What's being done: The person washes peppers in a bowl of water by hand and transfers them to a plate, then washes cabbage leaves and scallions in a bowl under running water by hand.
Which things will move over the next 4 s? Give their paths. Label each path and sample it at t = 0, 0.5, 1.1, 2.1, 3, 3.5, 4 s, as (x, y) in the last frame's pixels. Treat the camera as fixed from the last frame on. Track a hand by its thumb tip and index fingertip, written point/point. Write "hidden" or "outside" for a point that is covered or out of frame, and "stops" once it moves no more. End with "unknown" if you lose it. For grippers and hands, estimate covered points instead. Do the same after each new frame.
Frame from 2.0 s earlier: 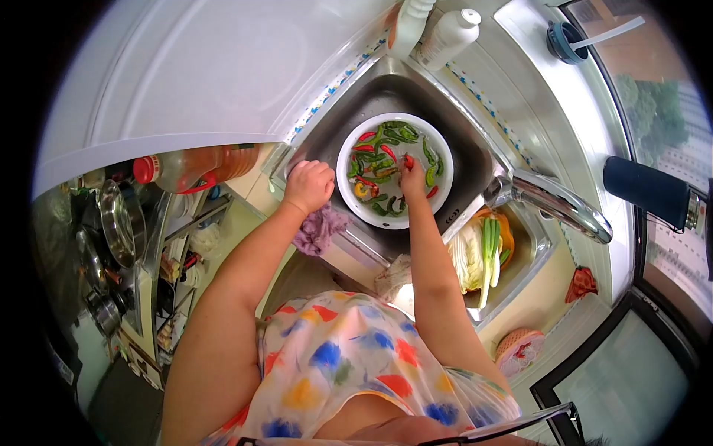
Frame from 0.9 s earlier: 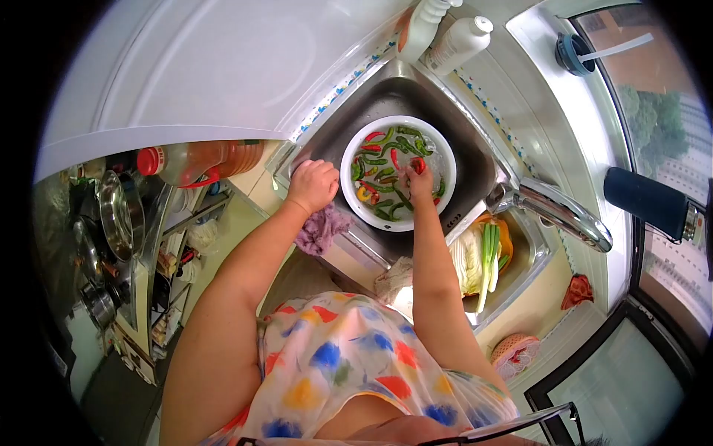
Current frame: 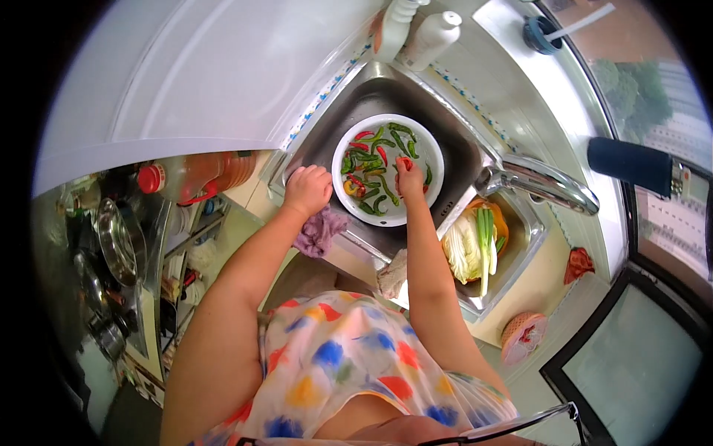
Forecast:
pink scalloped plastic plate: (526, 338) (526, 338) (526, 338) (548, 311) (525, 291) stops
handful of mostly red chili peppers: (407, 164) (426, 221) (516, 354) (529, 368) (527, 327) (501, 305) (532, 301)
left hand: (328, 183)/(325, 185) (329, 175)/(331, 176) (462, 250)/(468, 247) (498, 313)/(500, 311) (454, 283)/(456, 280) (428, 243)/(432, 240) (432, 229)/(435, 227)
right hand: (397, 165)/(400, 162) (421, 222)/(428, 199) (505, 329)/(513, 328) (523, 350)/(524, 349) (512, 311)/(518, 308) (487, 293)/(495, 289) (523, 291)/(530, 289)

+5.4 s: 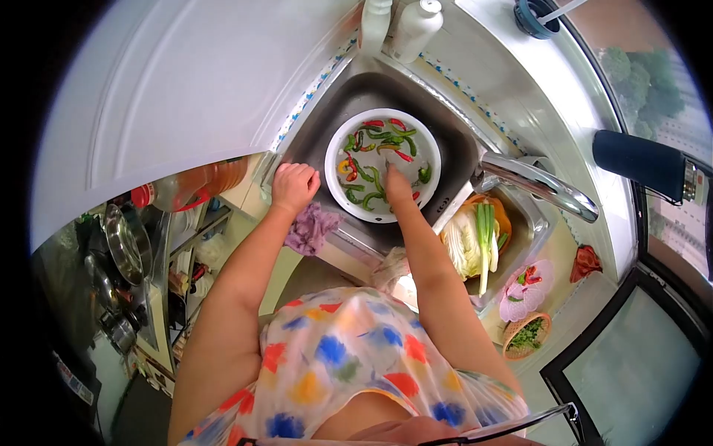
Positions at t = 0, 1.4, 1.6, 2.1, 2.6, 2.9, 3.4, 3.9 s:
small handful of green chili peppers: hidden (387, 166) (384, 162) (386, 156) (387, 167) (389, 169) (370, 169) (382, 167)
right hand: (386, 173)/(388, 170) (380, 167)/(386, 171) (380, 165)/(385, 162) (381, 155)/(385, 156) (381, 166)/(384, 166) (377, 166)/(383, 172) (363, 170)/(371, 178) (380, 167)/(379, 170)

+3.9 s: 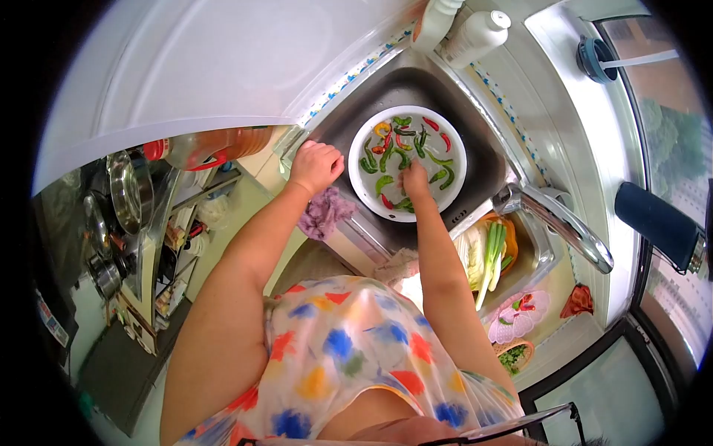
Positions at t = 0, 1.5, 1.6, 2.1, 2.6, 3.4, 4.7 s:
small handful of green chili peppers: (407, 165) (406, 171) (407, 174) (409, 170) (429, 203) (517, 317) (513, 312)
left hand: (340, 158)/(333, 162) (341, 158)/(332, 162) (341, 158)/(332, 163) (340, 158)/(333, 163) (342, 161)/(336, 163) (453, 247)/(454, 246) (341, 162)/(342, 160)
right hand: (405, 165)/(403, 167) (397, 169)/(404, 174) (399, 173)/(410, 173) (402, 167)/(407, 173) (444, 188)/(427, 206) (531, 330)/(530, 320) (439, 175)/(438, 172)

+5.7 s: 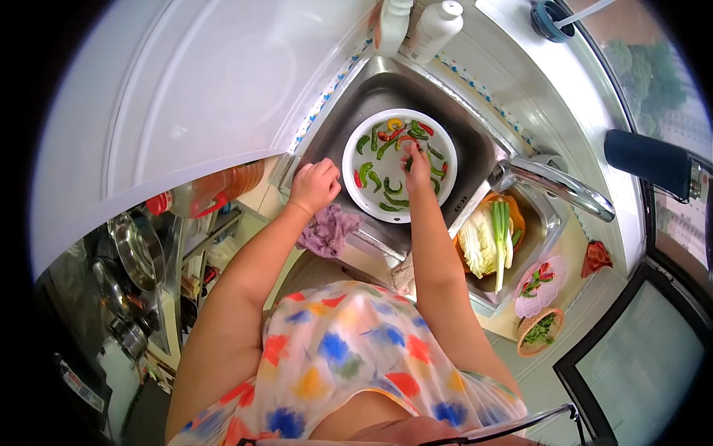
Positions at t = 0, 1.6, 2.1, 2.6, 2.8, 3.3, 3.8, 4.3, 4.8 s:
large handful of green chili peppers: (409, 162) (396, 156) (396, 155) (377, 167) (388, 161) (398, 162) (388, 159) (397, 160) (407, 161)
right hand: (413, 145)/(409, 147) (389, 158)/(393, 161) (389, 161)/(393, 164) (371, 175)/(377, 169) (383, 166)/(390, 156) (385, 163)/(385, 169) (370, 162)/(376, 160) (383, 160)/(383, 160) (394, 162)/(400, 161)

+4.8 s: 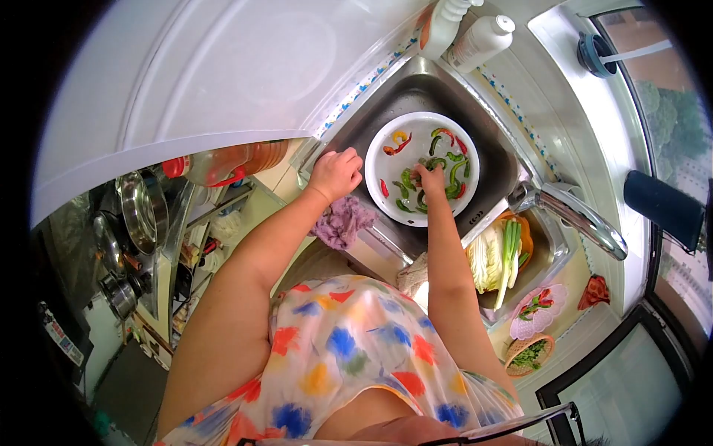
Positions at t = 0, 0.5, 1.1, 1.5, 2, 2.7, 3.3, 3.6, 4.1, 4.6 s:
large handful of green chili peppers: (430, 166) (426, 163) (423, 162) (422, 163) (398, 161) (420, 158) (387, 169) (425, 158) (427, 154) (440, 163)
right hand: (418, 165)/(423, 164) (413, 160)/(412, 168) (410, 161)/(416, 163) (409, 165)/(414, 167) (388, 165)/(395, 166) (404, 159)/(405, 165) (376, 184)/(384, 168) (410, 161)/(417, 154) (415, 154)/(423, 150) (418, 164)/(425, 163)

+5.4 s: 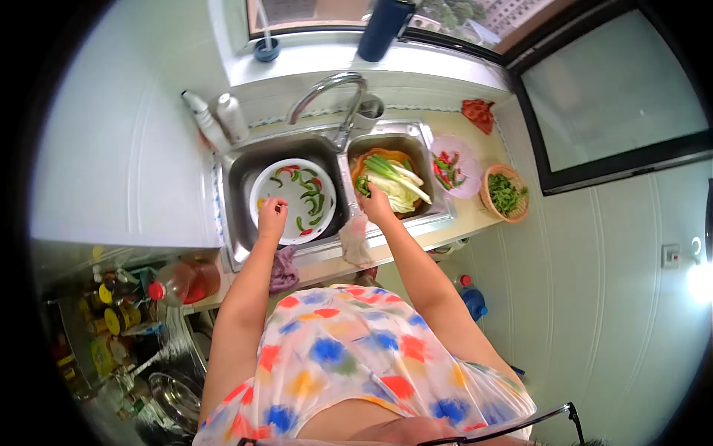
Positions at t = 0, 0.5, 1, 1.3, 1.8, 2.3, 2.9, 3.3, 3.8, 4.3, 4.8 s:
large handful of green chili peppers: (363, 186) (459, 178) (442, 166) (447, 169) stops
handful of red and green chili peppers: hidden hidden hidden hidden hidden (297, 185) (302, 197) (307, 202) (292, 200) (295, 206) (298, 184)
left hand: (284, 207)/(285, 205) (343, 201)/(344, 199) (355, 207)/(355, 205) (307, 212)/(307, 210) (255, 237)/(255, 236) stops
right hand: (357, 192)/(362, 190) (458, 182)/(465, 179) (450, 176)/(456, 159) (428, 176)/(425, 163) (335, 188)/(333, 184) (300, 182)/(299, 179) (297, 198)/(300, 198) (303, 205)/(307, 199) (292, 200)/(290, 197) (292, 207)/(293, 206) (295, 181)/(300, 182)

